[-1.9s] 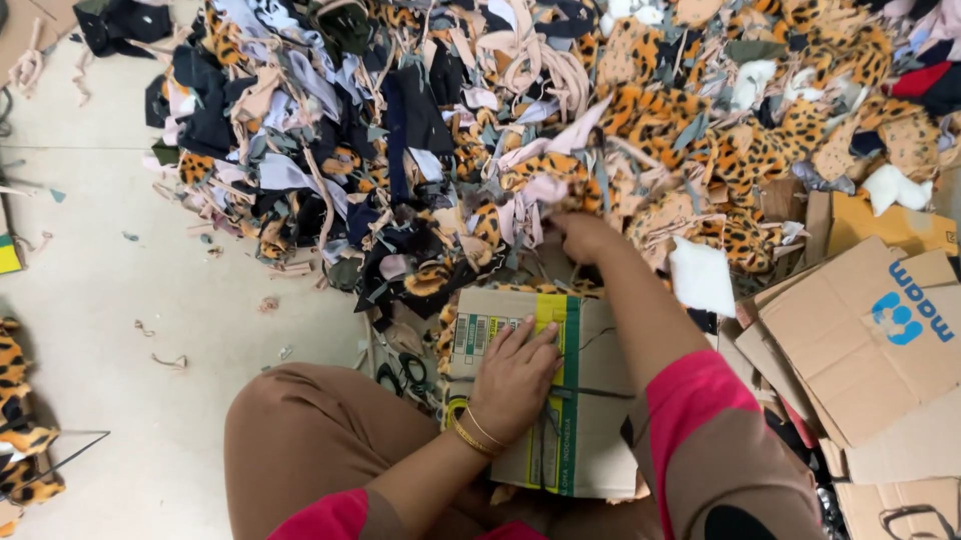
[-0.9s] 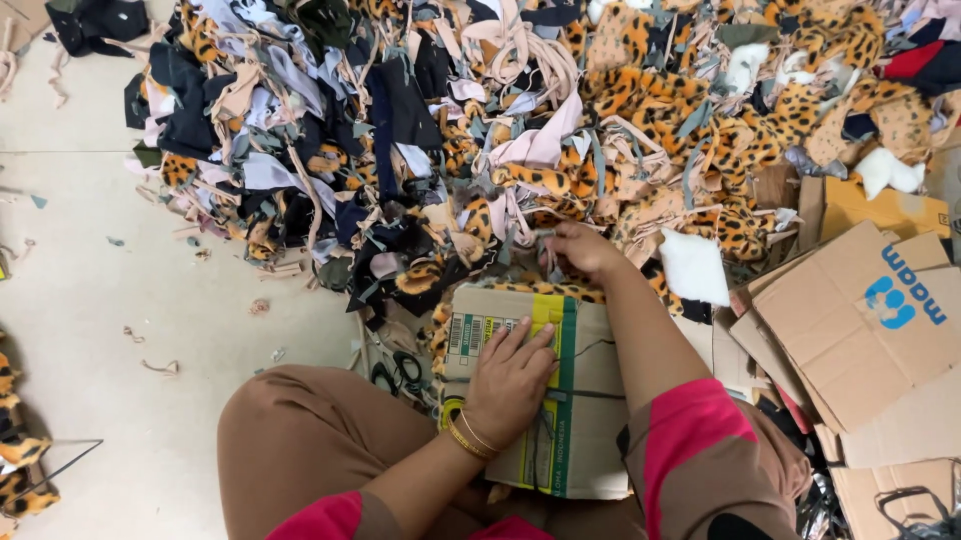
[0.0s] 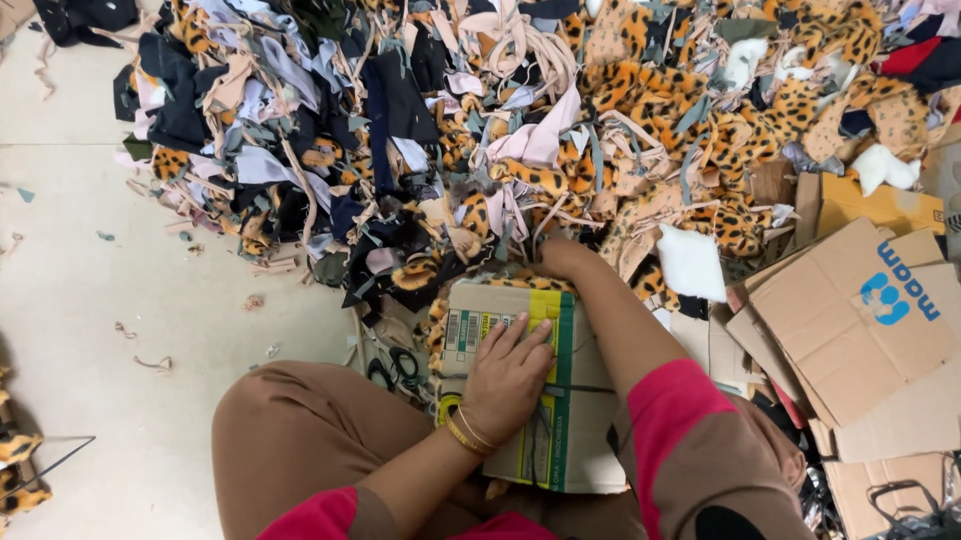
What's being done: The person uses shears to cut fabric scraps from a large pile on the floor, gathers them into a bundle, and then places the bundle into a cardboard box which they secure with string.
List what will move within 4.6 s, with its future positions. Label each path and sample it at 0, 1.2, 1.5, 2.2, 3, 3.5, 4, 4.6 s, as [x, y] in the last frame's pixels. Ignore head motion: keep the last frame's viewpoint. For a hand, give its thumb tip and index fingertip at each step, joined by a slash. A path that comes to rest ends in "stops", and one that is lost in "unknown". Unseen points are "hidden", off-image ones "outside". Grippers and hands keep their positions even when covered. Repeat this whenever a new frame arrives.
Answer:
cardboard-covered bundle of leopard fabric: [533, 386] [539, 387] [538, 388] [539, 386] [547, 414] stops
left hand: [550, 363]/[544, 353] [555, 368]/[549, 357] [554, 369]/[549, 359] [557, 368]/[548, 359] [599, 295]/[543, 235] [592, 310]/[546, 295] [589, 318]/[548, 287] [581, 316]/[544, 291]
right hand: [524, 272]/[536, 263] [591, 219]/[589, 202] [613, 244]/[597, 230] [565, 274]/[568, 275] [568, 273]/[566, 279] [575, 264]/[575, 270] [579, 242]/[561, 253] [589, 252]/[591, 247]

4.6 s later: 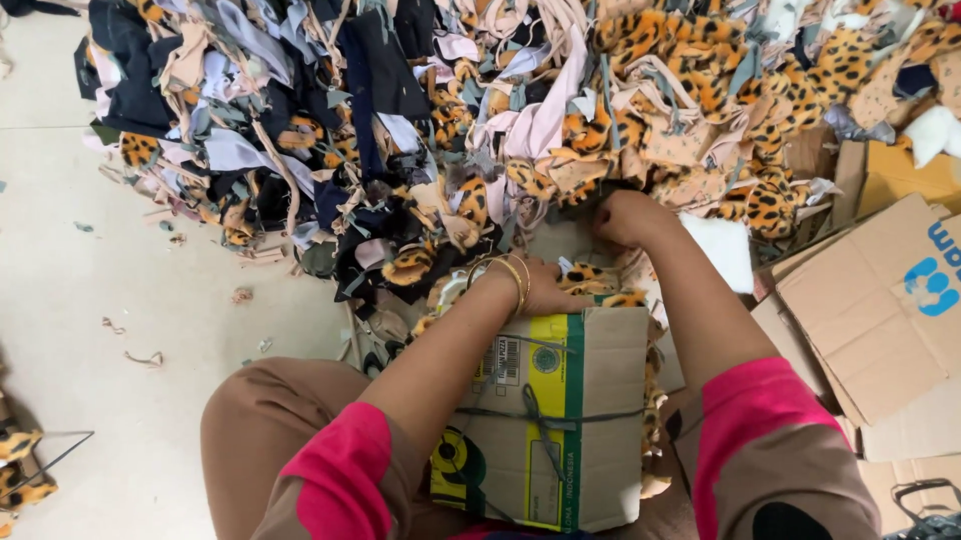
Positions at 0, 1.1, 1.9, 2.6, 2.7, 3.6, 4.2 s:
dark gray tying string: [538, 420] [528, 409] [535, 408] [548, 481] outside outside outside
left hand: [589, 311]/[551, 278] [590, 310]/[550, 277] [576, 298]/[547, 278] [576, 293]/[556, 283] [576, 292]/[551, 271] [479, 332]/[456, 324] [441, 478]/[433, 466]
right hand: [600, 234]/[604, 228] [533, 201]/[529, 187] [532, 240]/[552, 216] [538, 246]/[539, 251] [542, 243]/[541, 242] [600, 339]/[592, 352] [565, 423]/[568, 411]

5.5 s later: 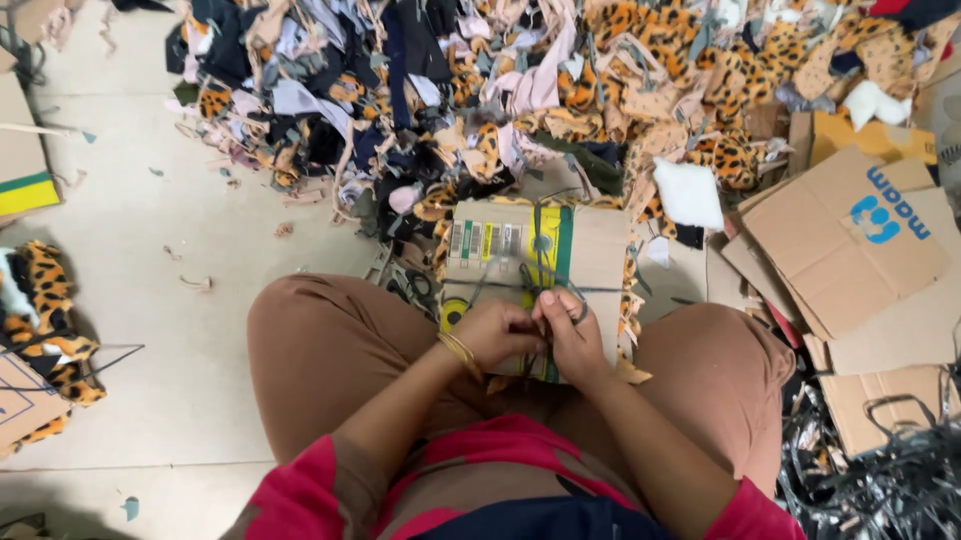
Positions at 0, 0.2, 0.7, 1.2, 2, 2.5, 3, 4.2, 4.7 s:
left hand: [539, 355]/[534, 343] [531, 342]/[532, 338] [538, 299]/[556, 285] [535, 269]/[544, 276] [524, 263]/[502, 256] [537, 266]/[547, 265] [542, 269]/[543, 284] [494, 300]/[488, 289] [493, 310]/[475, 319]
right hand: [549, 297]/[539, 320] [569, 304]/[545, 291] [505, 325]/[511, 329] [547, 255]/[559, 222] [545, 278]/[533, 252] [551, 278]/[554, 278] [558, 270]/[560, 261] [563, 275]/[561, 268] [584, 239]/[579, 252]

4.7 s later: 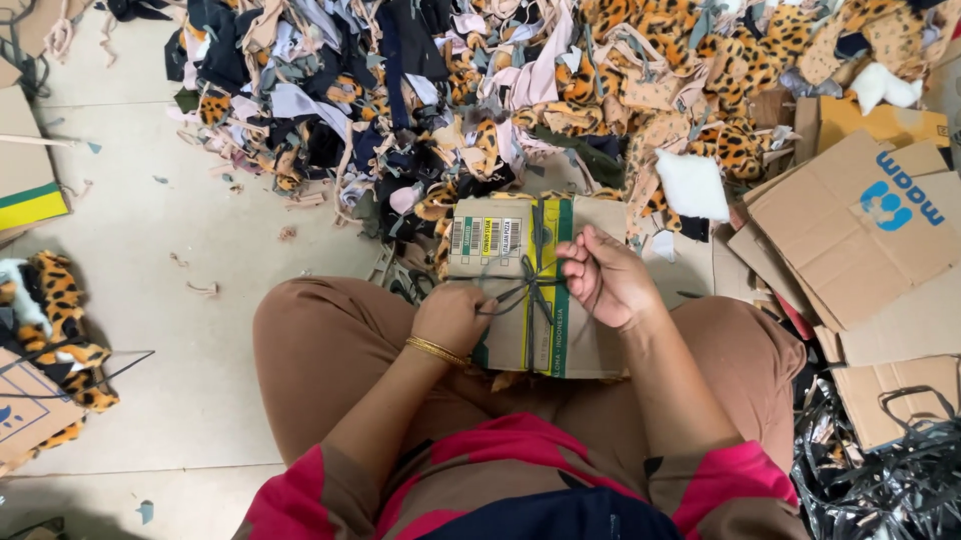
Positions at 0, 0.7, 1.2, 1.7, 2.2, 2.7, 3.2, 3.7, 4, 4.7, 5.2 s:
left hand: [496, 302]/[478, 312] [377, 200]/[415, 228] [469, 247]/[427, 265] [505, 264]/[490, 264] [545, 271]/[544, 267] [538, 264]/[530, 265] [536, 265]/[543, 260] [540, 257]/[534, 265] [535, 255]/[533, 264] [532, 257]/[529, 255] [525, 268]/[519, 267]
right hand: [587, 229]/[581, 243] [528, 277]/[545, 255] [521, 285]/[524, 279] [523, 281]/[526, 273] [558, 272]/[556, 264] [559, 273]/[565, 268] [564, 239]/[565, 258] [550, 274]/[551, 271] [539, 285]/[539, 275] [550, 256]/[550, 243] [548, 260]/[552, 257]

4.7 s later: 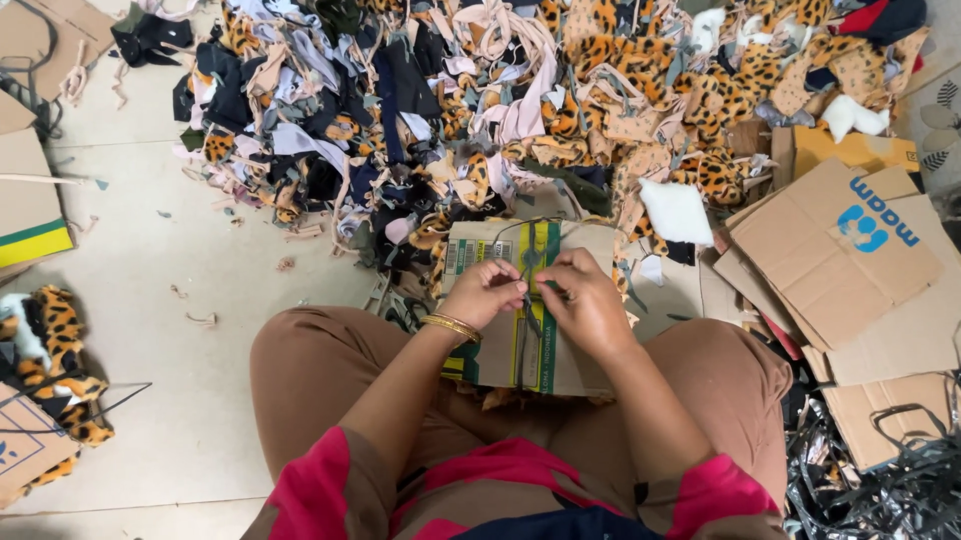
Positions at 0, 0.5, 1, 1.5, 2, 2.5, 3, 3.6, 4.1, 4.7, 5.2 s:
left hand: [524, 288]/[521, 285] [519, 299]/[512, 297] [540, 354]/[530, 345] [533, 304]/[529, 299] [523, 299]/[512, 298] [522, 314]/[519, 308] [525, 315]/[527, 317] [518, 304]/[517, 299] [528, 328]/[517, 327] [453, 270]/[435, 281] [451, 271]/[473, 287]
right hand: [542, 287]/[542, 274] [540, 291]/[544, 288] [542, 288]/[546, 280] [535, 289]/[542, 283] [534, 315]/[540, 304] [533, 312]/[532, 294] [532, 308]/[529, 296] [530, 300]/[521, 295] [538, 285]/[541, 281] [612, 275]/[618, 292] [603, 292]/[596, 302]

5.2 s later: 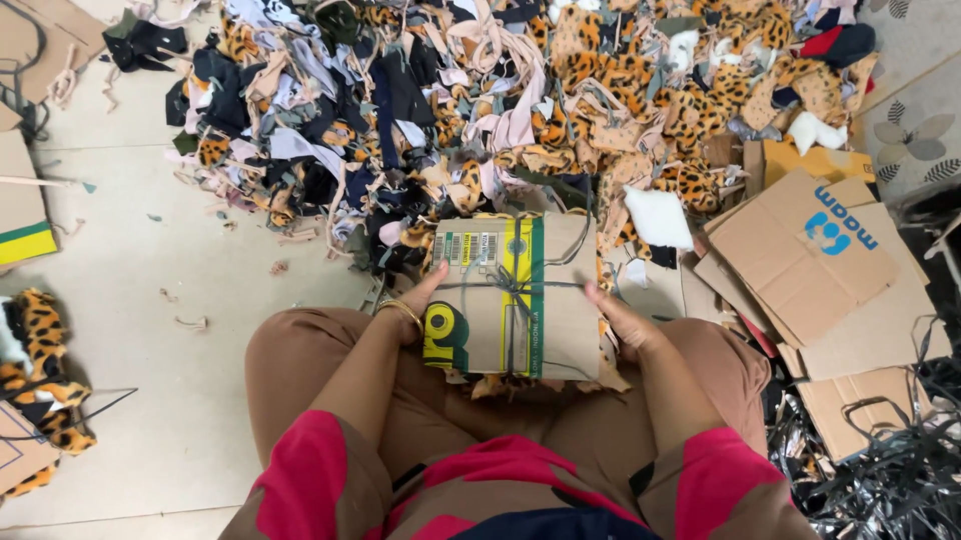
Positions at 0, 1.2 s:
cardboard-covered bundle of leopard fabric: [514, 295] [252, 231]
dark gray tying string: [512, 287] [248, 227]
left hand: [447, 263]/[467, 281] [166, 291]/[177, 267]
right hand: [594, 281]/[587, 293] [345, 212]/[362, 177]

